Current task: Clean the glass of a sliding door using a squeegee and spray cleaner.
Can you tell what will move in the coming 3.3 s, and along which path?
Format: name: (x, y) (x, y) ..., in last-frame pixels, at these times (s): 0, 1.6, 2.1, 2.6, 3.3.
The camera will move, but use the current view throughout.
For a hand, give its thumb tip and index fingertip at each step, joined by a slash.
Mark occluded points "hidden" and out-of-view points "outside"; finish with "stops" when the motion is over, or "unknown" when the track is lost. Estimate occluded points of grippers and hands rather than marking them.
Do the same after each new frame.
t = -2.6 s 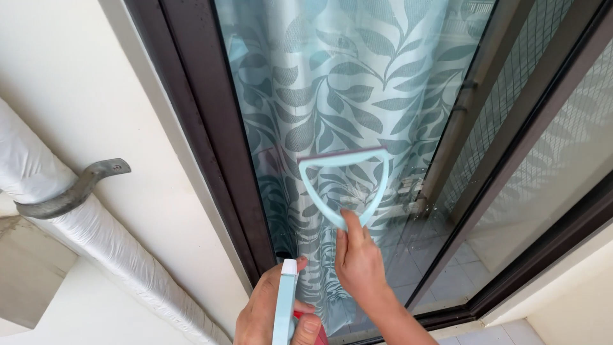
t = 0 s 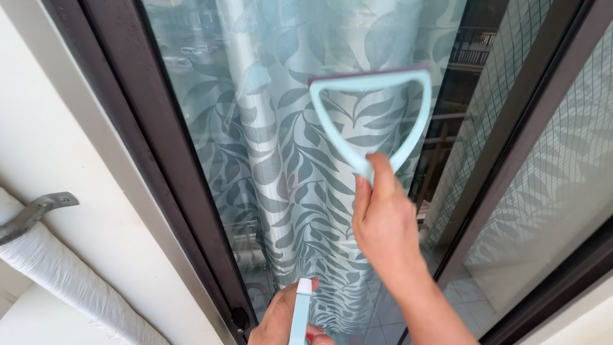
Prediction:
light blue squeegee: (371, 125) (517, 41) hidden hidden (396, 211)
spray bottle with light blue head: (302, 319) (304, 317) (311, 311) (311, 305) (323, 310)
left hand: (330, 325)/(311, 286) (312, 304)/(308, 285) (340, 312)/(313, 272) (335, 302)/(313, 265) (349, 310)/(324, 268)
right hand: (362, 177)/(373, 156) (488, 104)/(505, 76) unknown

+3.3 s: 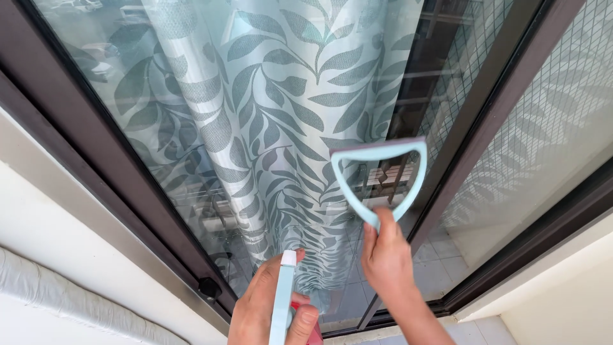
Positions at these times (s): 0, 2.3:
spray bottle with light blue head: (286, 305) (263, 307)
left hand: (315, 307)/(292, 254) (277, 306)/(279, 282)

